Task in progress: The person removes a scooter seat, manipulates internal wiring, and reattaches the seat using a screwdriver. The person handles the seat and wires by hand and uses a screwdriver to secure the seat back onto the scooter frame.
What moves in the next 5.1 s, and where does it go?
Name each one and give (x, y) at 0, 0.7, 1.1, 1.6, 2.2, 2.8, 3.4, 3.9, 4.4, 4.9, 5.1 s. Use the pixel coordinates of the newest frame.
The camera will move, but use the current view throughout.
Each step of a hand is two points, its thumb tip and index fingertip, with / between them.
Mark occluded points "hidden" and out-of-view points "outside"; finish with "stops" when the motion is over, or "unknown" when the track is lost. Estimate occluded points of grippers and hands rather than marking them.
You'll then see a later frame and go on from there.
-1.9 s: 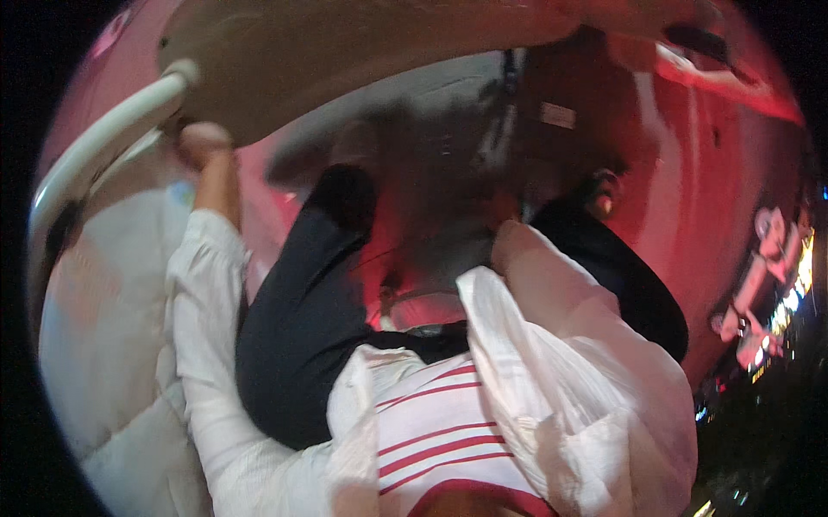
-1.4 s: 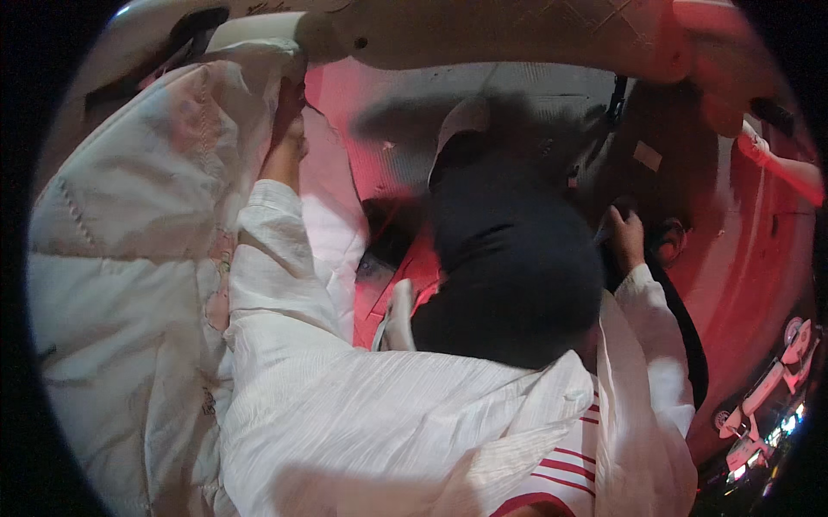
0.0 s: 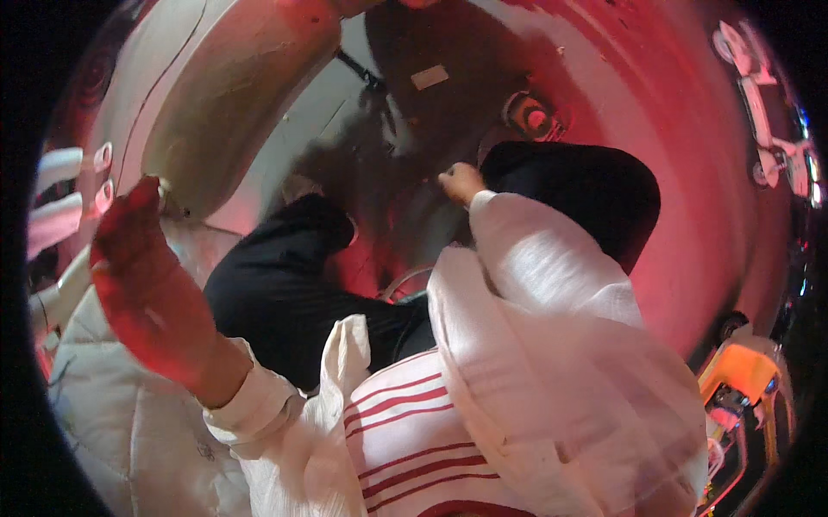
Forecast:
long screwdriver: hidden (531, 196) (531, 196) (531, 196) (559, 220) (538, 34) (470, 32) (446, 47) (263, 19) outside outside
left hand: (102, 274)/(116, 203) (159, 132)/(191, 105) (111, 186)/(121, 171) (80, 217)/(92, 193) (100, 200)/(112, 180) (146, 170)/(155, 159) (166, 151)/(179, 140) (169, 145)/(183, 137) (119, 162)/(127, 154) (127, 120)/(131, 124) (143, 97)/(147, 103)
right hand: (441, 177)/(449, 177) (758, 205)/(751, 182) (542, 243)/(540, 246) (499, 209)/(514, 192) (564, 221)/(563, 217) (621, 49)/(615, 34) (481, 4)/(478, 7) (458, 31)/(453, 27) (282, 24)/(279, 23) (253, 7)/outside (253, 11)/outside

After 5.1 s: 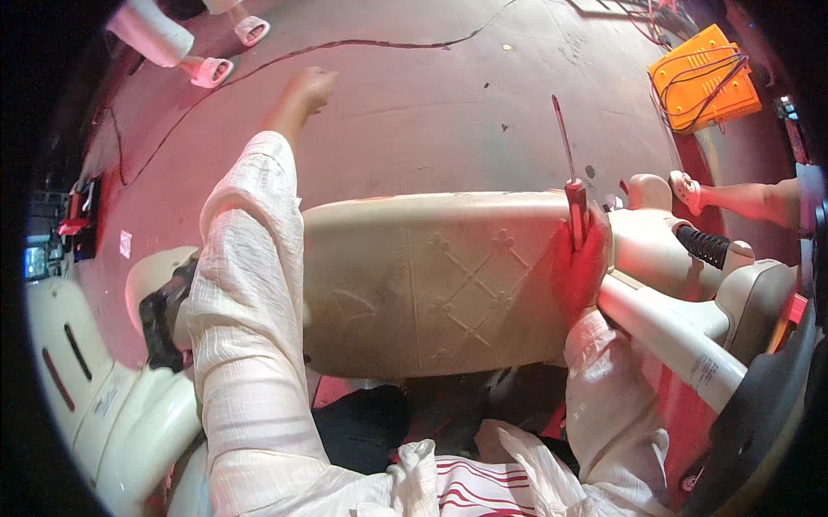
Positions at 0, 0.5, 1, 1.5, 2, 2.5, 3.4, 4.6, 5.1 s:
long screwdriver: (574, 187) (581, 201) (575, 187) (523, 47) (517, 102) (503, 122) (522, 115) (470, 75) (557, 194)
left hand: (338, 76)/(333, 85) (405, 114)/(399, 108) (425, 73)/(419, 85) (350, 233)/(323, 204) (366, 260)/(338, 217) (366, 260)/(336, 226) (380, 248)/(357, 210) (357, 261)/(333, 214) (368, 237)/(337, 208)
right hand: (563, 227)/(584, 207) (570, 230)/(593, 206) (567, 225)/(585, 205) (520, 63)/(535, 75) (517, 106)/(518, 107) (501, 128)/(502, 123) (515, 118)/(517, 120) (468, 86)/(470, 83) (488, 201)/(485, 203)

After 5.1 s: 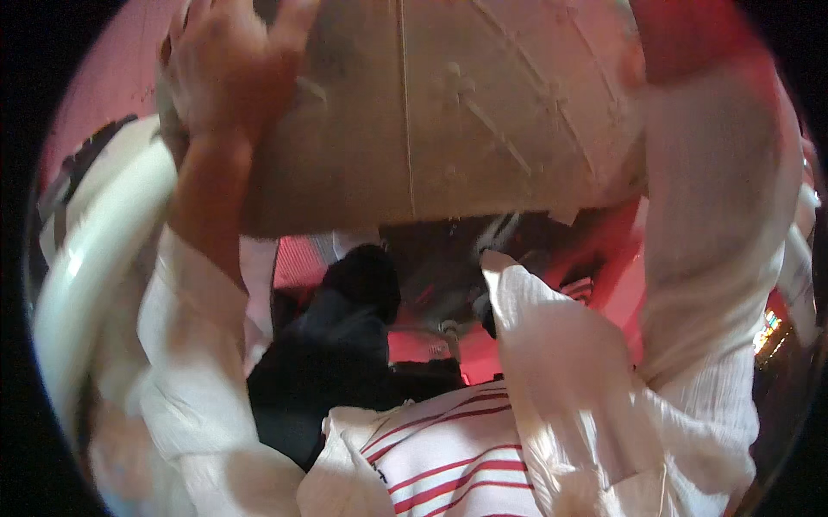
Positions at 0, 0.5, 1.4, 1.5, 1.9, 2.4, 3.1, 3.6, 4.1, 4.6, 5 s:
long screwdriver: (591, 10) (656, 405) (403, 348) (403, 365) hidden hidden (618, 366) (644, 363) (654, 425) (673, 385) (653, 354)
white quilted scooter cover: (123, 439) (123, 439) (123, 439) (123, 439) (123, 439) outside (164, 507) (163, 511) outside stops
left hand: outside (534, 498)/(543, 415) (266, 484)/(281, 481) outside outside (146, 454)/(137, 426) (125, 379)/(105, 371) (111, 417)/(109, 401) (319, 450)/(327, 430) (228, 439)/(224, 409) (82, 378)/(82, 363)
right hand: outside (611, 396)/(616, 388) (398, 374)/(402, 356) (399, 378)/(400, 359) (455, 385)/(453, 366) (527, 332)/(525, 321) (622, 358)/(611, 345) (643, 384)/(652, 348) (650, 439)/(663, 415) (660, 406)/(679, 381) (646, 378)/(663, 355)

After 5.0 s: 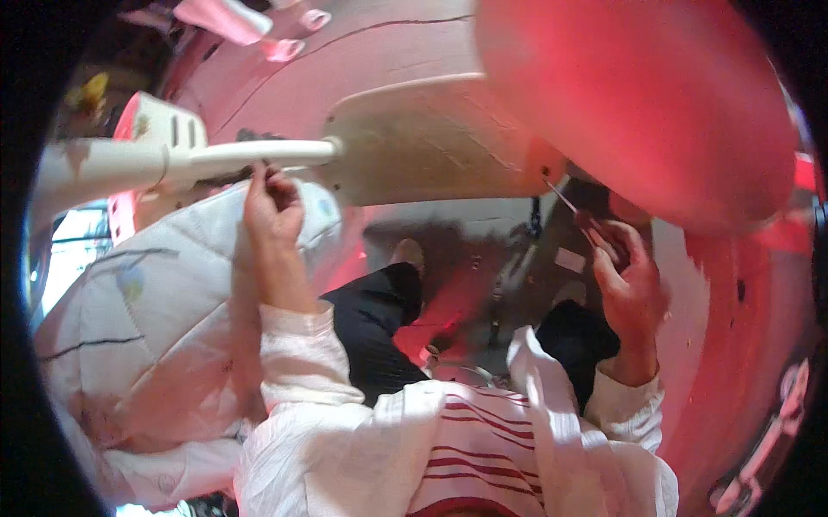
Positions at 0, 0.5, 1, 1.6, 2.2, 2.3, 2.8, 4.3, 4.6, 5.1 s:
long screwdriver: (583, 220) (530, 210) (505, 235) (499, 233) (468, 202) (465, 197) (485, 175) (591, 205) (591, 185) (581, 166)
small black screw: hidden hidden hidden hidden hidden hidden hidden (524, 167) (540, 159) (543, 156)
left hand: (256, 166)/(262, 162) (298, 195)/(302, 196) (295, 208)/(301, 203) (349, 191)/(351, 190) (361, 158)/(360, 152) (358, 161)/(358, 155) (392, 149)/(404, 149) (517, 161)/(523, 163) (537, 163)/(542, 164) (543, 165)/(550, 163)
right hand: (597, 251)/(606, 228) (557, 233)/(560, 215) (526, 235)/(532, 229) (520, 224)/(528, 224) (498, 199)/(498, 196) (495, 201)/(493, 190) (526, 201)/(529, 182) (612, 232)/(621, 211) (607, 210)/(607, 188) (595, 180)/(594, 157)

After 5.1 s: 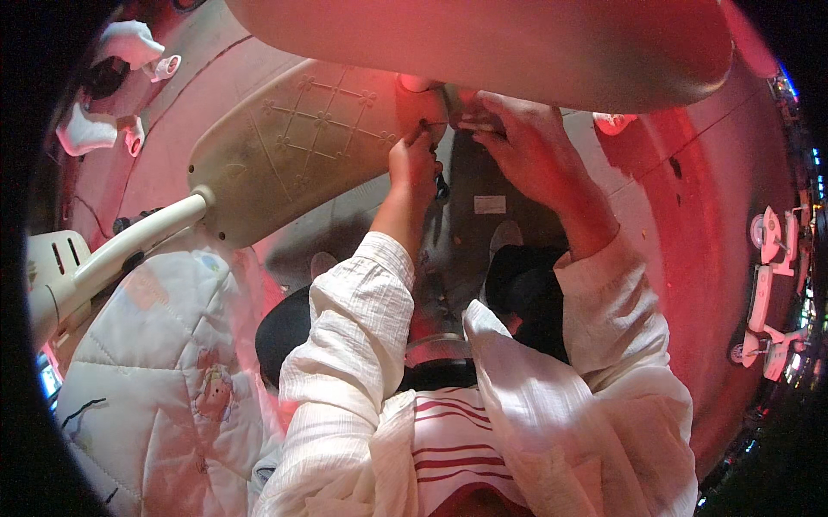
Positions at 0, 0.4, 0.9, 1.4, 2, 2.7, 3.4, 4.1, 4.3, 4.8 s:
long screwdriver: (464, 120) (464, 115) (454, 114) (443, 117) (432, 123) (436, 111) (444, 121) (435, 117) stops
small black screw: (423, 123) (425, 123) (426, 122) (425, 131) (411, 142) (412, 135) (416, 134) (412, 136) stops
left hand: (426, 132)/(433, 127) (422, 132)/(429, 129) (381, 133)/(387, 125) (270, 104)/(269, 103) (181, 190)/(177, 180) (173, 176)/(172, 159) (182, 175)/(186, 161) (178, 176)/(185, 164) (174, 179)/(181, 168) (171, 184)/(179, 175)
right hand: (486, 130)/(476, 106) (476, 114)/(473, 102) (459, 118)/(449, 96) (427, 102)/(438, 72) (428, 109)/(434, 73) (430, 107)/(434, 63) (426, 104)/(435, 66) (424, 116)/(426, 86) (431, 114)/(438, 85) (427, 115)/(443, 96)

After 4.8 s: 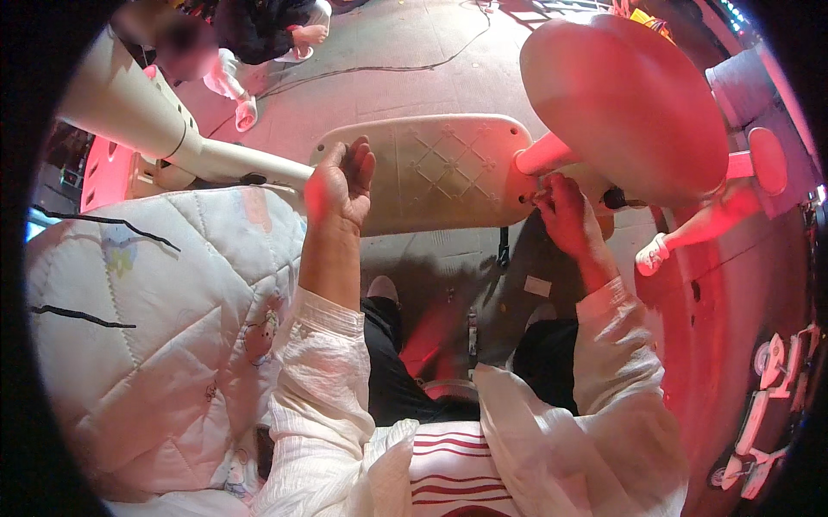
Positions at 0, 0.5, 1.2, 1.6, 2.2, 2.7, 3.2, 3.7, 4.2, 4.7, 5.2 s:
long screwdriver: (543, 194) (546, 196) (469, 87) (456, 81) (420, 72) (371, 210) (367, 213) (386, 187) (426, 164) (440, 166) (431, 181)
small black screw: hidden hidden hidden hidden hidden (322, 212) (319, 214) (331, 182) (349, 133) (363, 141) (356, 169)
left hand: (338, 143)/(347, 141) (331, 144)/(340, 139) (309, 205)/(312, 205) (306, 217)/(310, 210) (312, 217)/(315, 213) (311, 215)/(315, 213) (307, 215)/(313, 212) (322, 185)/(328, 180) (330, 136)/(338, 127) (317, 102)/(323, 103) (312, 198)/(319, 195)
right hand: (540, 192)/(553, 182) (544, 189)/(560, 186) (471, 89)/(492, 95) (452, 80)/(463, 90) (428, 77)/(437, 74) (401, 225)/(402, 206) (397, 225)/(397, 206) (420, 193)/(420, 179) (468, 162)/(447, 164) (487, 166)/(462, 168) (471, 177)/(449, 179)

